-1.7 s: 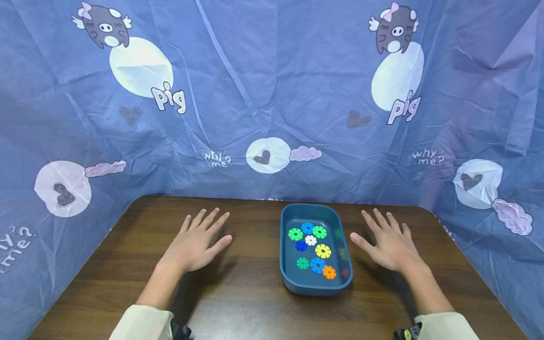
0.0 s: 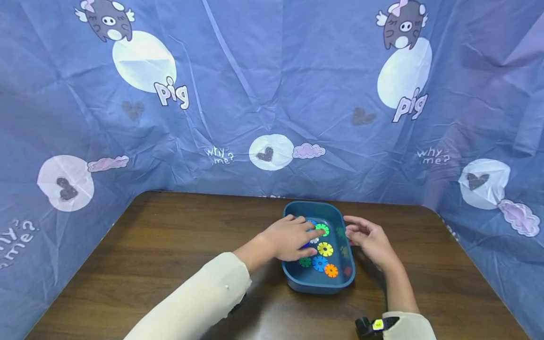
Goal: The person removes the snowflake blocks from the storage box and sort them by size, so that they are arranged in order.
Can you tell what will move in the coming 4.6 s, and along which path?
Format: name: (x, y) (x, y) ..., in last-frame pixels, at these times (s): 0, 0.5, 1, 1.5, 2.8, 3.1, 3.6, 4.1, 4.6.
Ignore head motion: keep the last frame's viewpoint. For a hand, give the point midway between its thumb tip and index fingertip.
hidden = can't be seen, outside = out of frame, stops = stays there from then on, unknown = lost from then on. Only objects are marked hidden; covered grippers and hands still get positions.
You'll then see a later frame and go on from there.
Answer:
yellow snowflake block: (325, 249) (325, 249) (325, 249) (325, 248) (325, 230) (314, 212) (281, 189) (260, 199) (259, 203)
left hand: (316, 239) (322, 242) (324, 244) (325, 245) (319, 222) (307, 205) (275, 186) (255, 196) (255, 200)

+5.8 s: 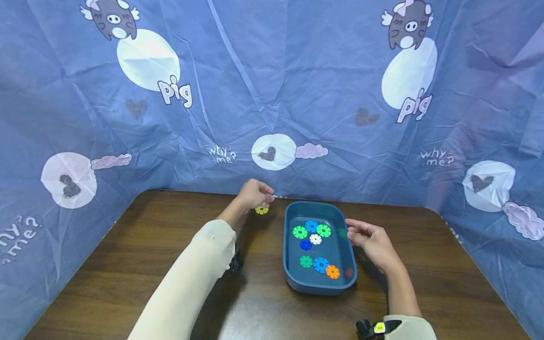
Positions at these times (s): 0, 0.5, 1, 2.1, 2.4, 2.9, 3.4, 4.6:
light blue snowflake block: (321, 264) (321, 264) (321, 264) (324, 260) (324, 259) (325, 238) (301, 207) (248, 197)
left hand: (271, 196) (300, 206) (318, 237) (322, 259) (323, 254) (320, 230) (297, 201) (244, 194)

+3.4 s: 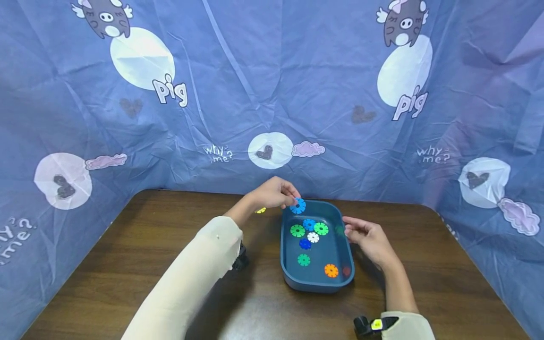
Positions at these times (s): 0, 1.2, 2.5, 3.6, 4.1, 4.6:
light blue snowflake block: (298, 206) (245, 197) (246, 207) stops
left hand: (294, 200) (241, 193) (240, 204) (296, 194) (315, 216) (318, 232)

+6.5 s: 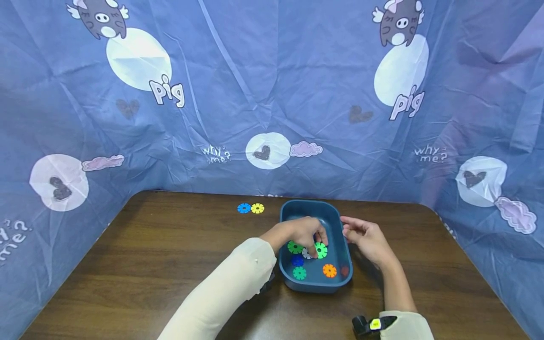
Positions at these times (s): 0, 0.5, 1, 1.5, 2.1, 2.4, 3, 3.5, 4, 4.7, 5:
light green snowflake block: (320, 250) (324, 247) (314, 222) (280, 202) (227, 201) (223, 206) (229, 205) stops
left hand: (317, 248) (319, 239) (308, 215) (275, 197) (225, 198) (219, 203) (226, 202) (227, 202) (232, 194) (278, 196) (294, 206)

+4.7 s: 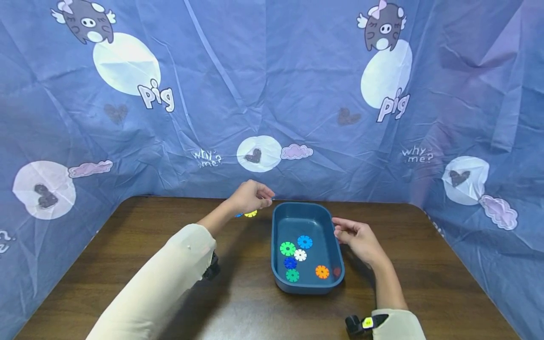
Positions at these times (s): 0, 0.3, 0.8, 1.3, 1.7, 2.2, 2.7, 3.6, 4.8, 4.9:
light blue snowflake block: (305, 243) (305, 243) (305, 243) (306, 243) (306, 242) (307, 242) (311, 241) (289, 213) (210, 204) (206, 205)
left hand: (270, 198) (286, 208) (303, 227) (305, 236) (306, 239) (306, 239) (307, 235) (284, 209) (208, 200) (205, 202)

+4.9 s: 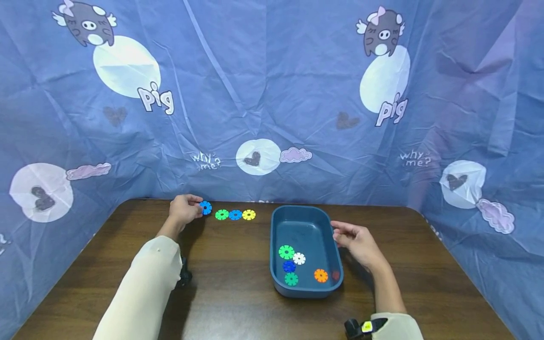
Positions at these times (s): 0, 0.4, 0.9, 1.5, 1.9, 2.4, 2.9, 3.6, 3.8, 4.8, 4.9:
light green snowflake block: (286, 252) (286, 252) (286, 252) (286, 252) (286, 252) (286, 252) (286, 252) (286, 252) (286, 252) (302, 251) (303, 251)
left hand: (203, 205) (204, 208) (206, 209) (210, 202) (241, 199) (272, 208) (290, 231) (295, 242) (296, 244) (304, 245) (304, 246)

